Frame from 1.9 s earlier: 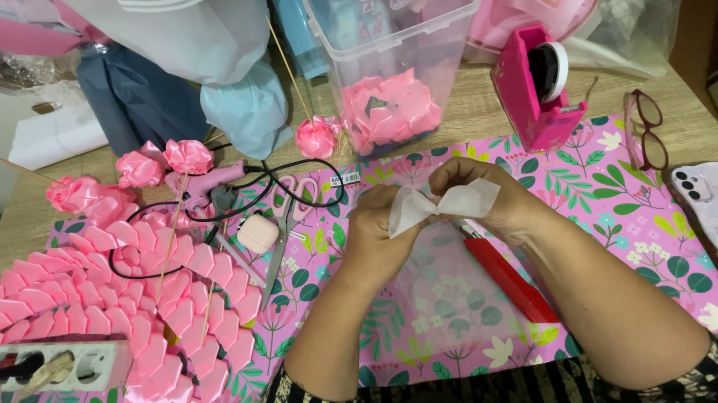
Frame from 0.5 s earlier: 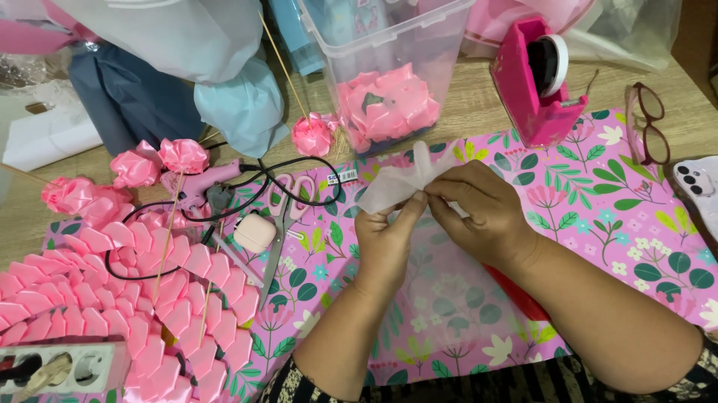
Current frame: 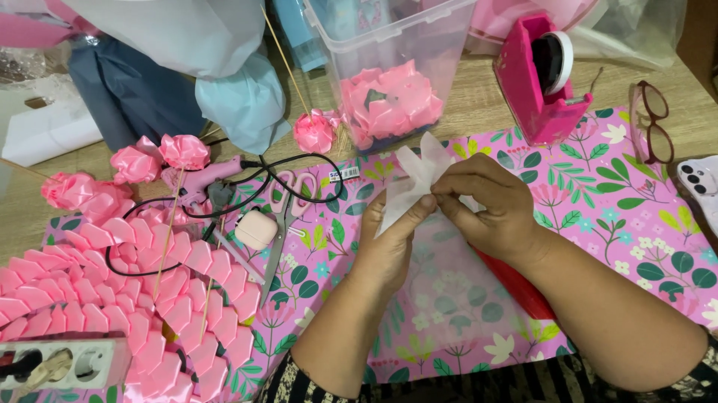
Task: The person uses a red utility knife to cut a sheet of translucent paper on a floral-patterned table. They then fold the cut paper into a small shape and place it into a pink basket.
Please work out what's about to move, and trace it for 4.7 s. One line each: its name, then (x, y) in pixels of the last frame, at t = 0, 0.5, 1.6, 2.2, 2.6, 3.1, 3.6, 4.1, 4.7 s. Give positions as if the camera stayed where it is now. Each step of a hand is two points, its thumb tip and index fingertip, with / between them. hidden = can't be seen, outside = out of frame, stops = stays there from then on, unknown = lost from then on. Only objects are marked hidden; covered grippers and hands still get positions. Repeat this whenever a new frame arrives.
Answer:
folded translucent white paper: (415, 179) (423, 200) (391, 188) (394, 188) (399, 194) (392, 188) (404, 190) (401, 195) (386, 190)
small translucent paper sheet: (471, 204) (467, 226) (469, 206) (464, 207) (461, 207) (457, 207) (464, 211) (488, 238) (488, 238)
left hand: (439, 191)/(428, 181) (454, 203)/(445, 193) (426, 198)/(417, 189) (427, 192)/(422, 184) (436, 205)/(427, 187) (424, 190)/(419, 187) (426, 192)/(421, 183) (429, 194)/(419, 189) (417, 192)/(408, 183)
right hand: (438, 186)/(433, 186) (441, 205)/(437, 208) (426, 204)/(434, 183) (432, 187)/(432, 193) (435, 203)/(437, 214) (427, 194)/(433, 184) (435, 189)/(431, 193) (439, 195)/(436, 194) (569, 91)/(569, 99)

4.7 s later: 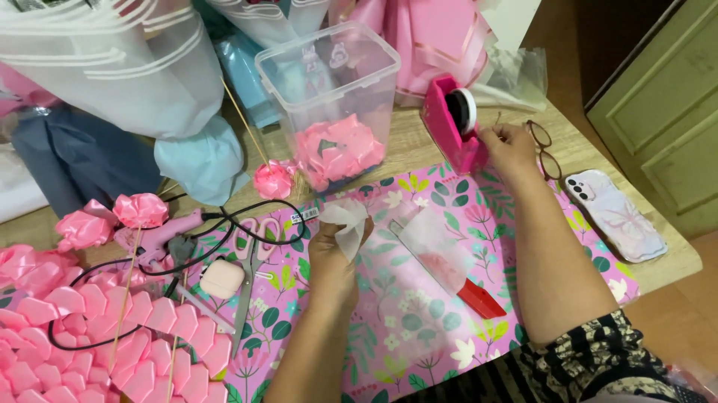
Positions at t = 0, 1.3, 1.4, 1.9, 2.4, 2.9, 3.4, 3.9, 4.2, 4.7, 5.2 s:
folded translucent white paper: (347, 222) (356, 218) (355, 219) (354, 218) (356, 219) (353, 219) (351, 218) (379, 217) (389, 223) (393, 220) (406, 229)
left hand: (373, 220)/(365, 214) (376, 221)/(371, 221) (378, 215)/(373, 215) (377, 215)/(372, 216) (379, 220)/(373, 218) (376, 215)/(367, 213) (371, 217)/(365, 214) (396, 226)/(384, 238) (404, 236)/(394, 241) (408, 241)/(400, 243) (409, 248)/(407, 247)
right hand: (479, 131)/(480, 137) (476, 140)/(480, 143) (476, 141)/(479, 145) (475, 144)/(481, 151) (482, 143)/(489, 151) (478, 146)/(483, 154) (464, 163)/(469, 170) (426, 235)/(423, 229) (413, 247)/(414, 241) stops

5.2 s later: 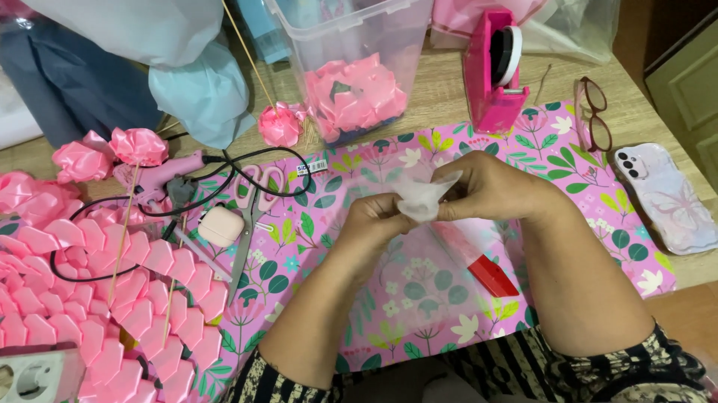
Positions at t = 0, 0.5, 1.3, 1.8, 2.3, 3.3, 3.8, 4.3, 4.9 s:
folded translucent white paper: (423, 196) (424, 209) (421, 209) (409, 177) (394, 172) (394, 171) (396, 170) (404, 170) (401, 165)
left hand: (424, 217)/(422, 216) (437, 208)/(437, 209) (420, 207)/(411, 204) (408, 190)/(406, 185) (411, 186)/(401, 186) (407, 187)/(401, 184) (408, 187)/(403, 181) (410, 192)/(404, 184) (410, 190)/(399, 187)
right hand: (428, 217)/(431, 207) (437, 220)/(432, 210) (417, 207)/(417, 196) (418, 191)/(411, 182) (408, 191)/(412, 182) stops

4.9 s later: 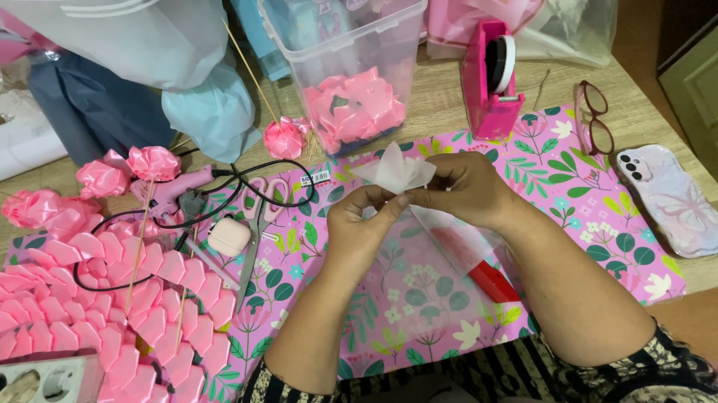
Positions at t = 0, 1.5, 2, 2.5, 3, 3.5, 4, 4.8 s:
folded translucent white paper: (396, 174) (398, 180) (403, 176) (400, 192) (386, 193) (397, 175) (404, 183) (409, 171)
left hand: (405, 197)/(395, 195) (404, 195)/(404, 193) (395, 192)/(395, 188) (395, 194)/(395, 188) (405, 196)/(403, 188) (405, 193)/(402, 185) (410, 204)/(397, 190) (415, 210)/(407, 190)
right hand: (406, 196)/(409, 192) (400, 198)/(402, 195) (409, 190)/(408, 185) (408, 186)/(407, 184) (402, 199)/(404, 190) (400, 204)/(405, 170) (398, 211)/(411, 172) (405, 192)/(431, 150)

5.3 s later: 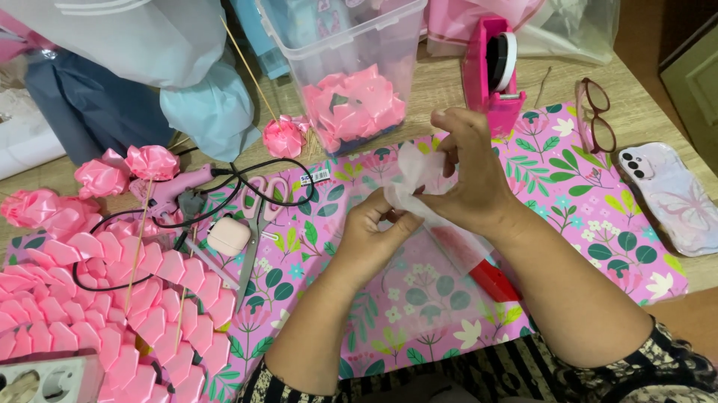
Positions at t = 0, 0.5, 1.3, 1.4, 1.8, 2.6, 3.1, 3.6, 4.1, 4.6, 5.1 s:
folded translucent white paper: (413, 182) (420, 183) (416, 186) (404, 191) (401, 186) (405, 187) (402, 182) (395, 177) (370, 155) outside outside
left hand: (424, 208)/(422, 203) (420, 218)/(418, 225) (405, 211)/(410, 220) (405, 204)/(412, 207) (406, 197)/(410, 204) (410, 202)/(415, 206) (397, 193)/(402, 197) (384, 193)/(387, 183) (362, 185)/(361, 184) outside outside
right hand: (405, 184)/(438, 113) (397, 202)/(444, 110) (399, 213)/(442, 116) (402, 223)/(444, 116) (456, 147)/(423, 132) (430, 168)/(415, 148) (427, 192)/(431, 169) (534, 97)/(536, 104) (514, 275)/(516, 279) outside outside

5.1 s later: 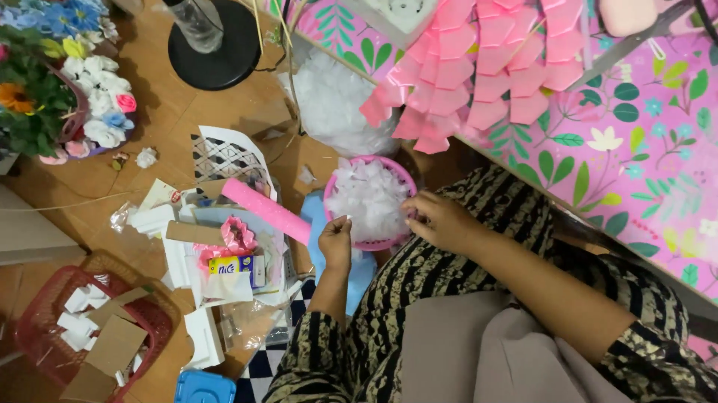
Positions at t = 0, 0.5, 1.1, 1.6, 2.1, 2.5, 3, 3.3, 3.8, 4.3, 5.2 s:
folded translucent white paper: (361, 212) (358, 211) (358, 208) (352, 209) (356, 204) (356, 204) (356, 197) (356, 200) (359, 196) hidden hidden
left hand: (348, 222)/(347, 219) (352, 221)/(352, 219) (354, 217)/(355, 217) (351, 223)/(349, 224) (360, 215)/(347, 222) (353, 213)/(353, 220) (363, 211)/(359, 215) (364, 212)/(354, 213) (355, 211)/(349, 200) (485, 210)/(501, 201) outside
right hand: (410, 221)/(403, 210) (391, 216)/(387, 212) (397, 210)/(393, 207) (405, 209)/(402, 204) (423, 209)/(420, 206) (421, 205)/(418, 203) (413, 200)/(411, 200) (417, 201)/(414, 200) (428, 205)/(425, 202) outside outside

